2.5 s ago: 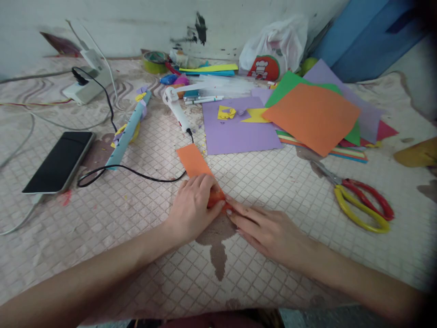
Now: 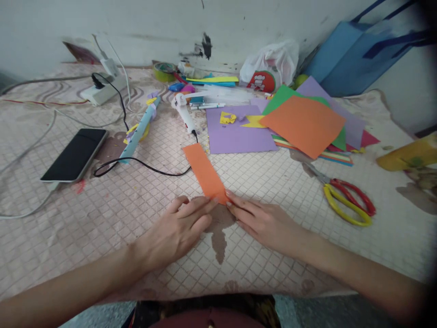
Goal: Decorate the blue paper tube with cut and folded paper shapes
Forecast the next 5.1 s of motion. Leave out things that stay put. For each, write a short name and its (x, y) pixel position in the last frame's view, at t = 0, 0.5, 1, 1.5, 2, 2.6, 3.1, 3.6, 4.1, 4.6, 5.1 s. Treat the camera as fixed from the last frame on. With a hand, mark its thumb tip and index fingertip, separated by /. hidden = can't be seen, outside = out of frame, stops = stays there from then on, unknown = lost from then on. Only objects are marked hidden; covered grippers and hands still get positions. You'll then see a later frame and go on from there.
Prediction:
long orange paper strip: (206, 175) (205, 174) (206, 174) (204, 171) (205, 172) (205, 175) (205, 173) (210, 170) (223, 159) (216, 160) (216, 161)
left hand: (201, 225)/(206, 227) (200, 224)/(204, 226) (199, 225)/(203, 225) (199, 225)/(204, 225) (199, 227)/(203, 228) (196, 223)/(215, 210) (189, 196)/(188, 193) (212, 193)/(206, 177) (217, 175)/(213, 176) (215, 172)/(209, 174) (207, 169)/(207, 169)
right hand: (243, 219)/(228, 207) (237, 220)/(222, 203) (251, 215)/(237, 197) (222, 197)/(229, 191) (220, 190)/(226, 190) (219, 188)/(223, 182) (218, 194)/(222, 184) (219, 193)/(221, 179) (226, 178)/(233, 182) (234, 170)/(233, 173) (332, 190)/(345, 186)

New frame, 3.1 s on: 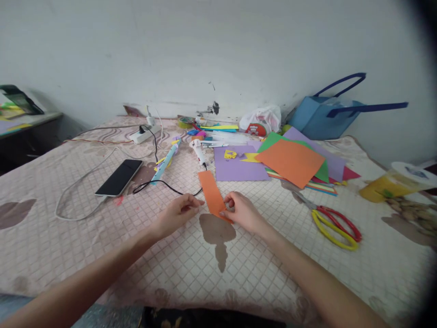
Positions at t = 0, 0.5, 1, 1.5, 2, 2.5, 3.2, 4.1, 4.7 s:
long orange paper strip: (212, 195) (216, 192) (226, 183) (221, 184) stops
scissors with red and yellow handles: (325, 218) (325, 218) (325, 218) (325, 218) (321, 215) (326, 212) (265, 227) (254, 231) (248, 229)
left hand: (200, 209)/(200, 208) (218, 208)/(213, 197) (221, 195)/(218, 196) (220, 192)/(216, 195) (214, 191)/(214, 191) (215, 196)/(214, 191) (213, 196)/(218, 193) (213, 191)/(218, 188) (214, 194)/(222, 190)
right hand: (222, 213)/(226, 205) (223, 211)/(225, 200) (228, 197)/(234, 201) (234, 192)/(233, 194) (320, 215)/(332, 213) (323, 216)/(333, 217) (253, 228)/(258, 237) (243, 231)/(248, 242) (237, 225)/(240, 239)

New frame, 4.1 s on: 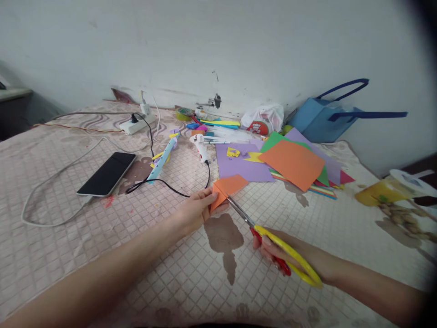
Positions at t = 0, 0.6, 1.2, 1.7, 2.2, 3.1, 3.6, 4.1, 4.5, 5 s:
scissors with red and yellow handles: (269, 241) (263, 239) (262, 239) (262, 240) (262, 241) (259, 241) (257, 239) (256, 240) (255, 238) (270, 201)
left hand: (221, 194)/(227, 191) (223, 197)/(232, 194) (223, 198)/(232, 194) (222, 198)/(231, 195) (221, 199)/(231, 195) (226, 203)/(234, 200) (226, 204)/(233, 204) (226, 204)/(234, 204) (224, 205)/(234, 203) (216, 194)/(213, 196)
right hand: (258, 241)/(260, 251) (252, 234)/(251, 248) (249, 233)/(252, 250) (251, 235)/(253, 253) (252, 237)/(255, 253) (249, 235)/(256, 254) (247, 230)/(247, 250) (247, 232)/(247, 250) (241, 232)/(249, 250) (269, 207)/(270, 196)

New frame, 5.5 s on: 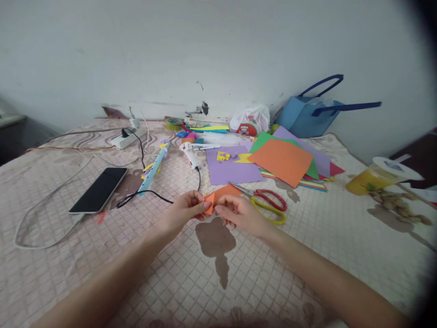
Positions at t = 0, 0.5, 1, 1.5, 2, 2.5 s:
small orange paper square: (209, 205) (216, 213) (218, 211) (220, 208) (217, 213) (215, 211)
left hand: (213, 203)/(203, 205) (217, 211)/(215, 208) (218, 217)/(218, 208) (220, 219)/(215, 209) (216, 207)/(214, 211) (216, 212)/(212, 209)
right hand: (215, 207)/(217, 214) (218, 206)/(223, 215) (221, 203)/(228, 213) (222, 203)/(227, 211) (222, 210)/(227, 217) (220, 209)/(226, 210)

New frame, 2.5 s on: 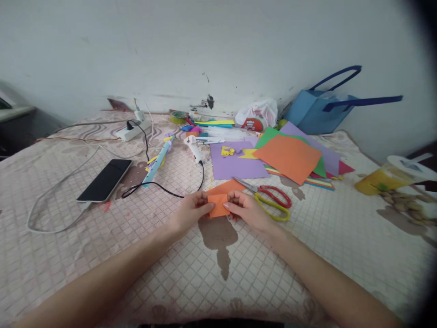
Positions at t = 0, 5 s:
right hand: (223, 203)/(229, 205) (341, 191)/(349, 190)

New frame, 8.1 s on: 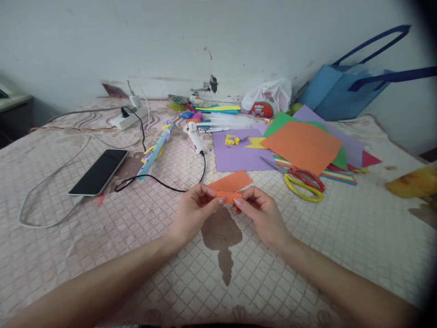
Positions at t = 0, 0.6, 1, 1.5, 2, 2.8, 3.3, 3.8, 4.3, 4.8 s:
left hand: (225, 200)/(216, 195) (229, 202)/(223, 203) (232, 205)/(226, 204) (231, 205)/(225, 205) (231, 206)/(225, 204) (228, 201)/(224, 206) (229, 201)/(225, 208) (229, 204)/(224, 210) (232, 208)/(226, 212) (227, 200)/(231, 212)
right hand: (236, 199)/(241, 205) (234, 202)/(237, 195) (233, 202)/(233, 207) (232, 202)/(233, 207) (231, 203)/(232, 207) (233, 202)/(234, 209) (233, 202)/(236, 210) (229, 207)/(237, 214) (232, 206)/(242, 214) (234, 204)/(243, 213)

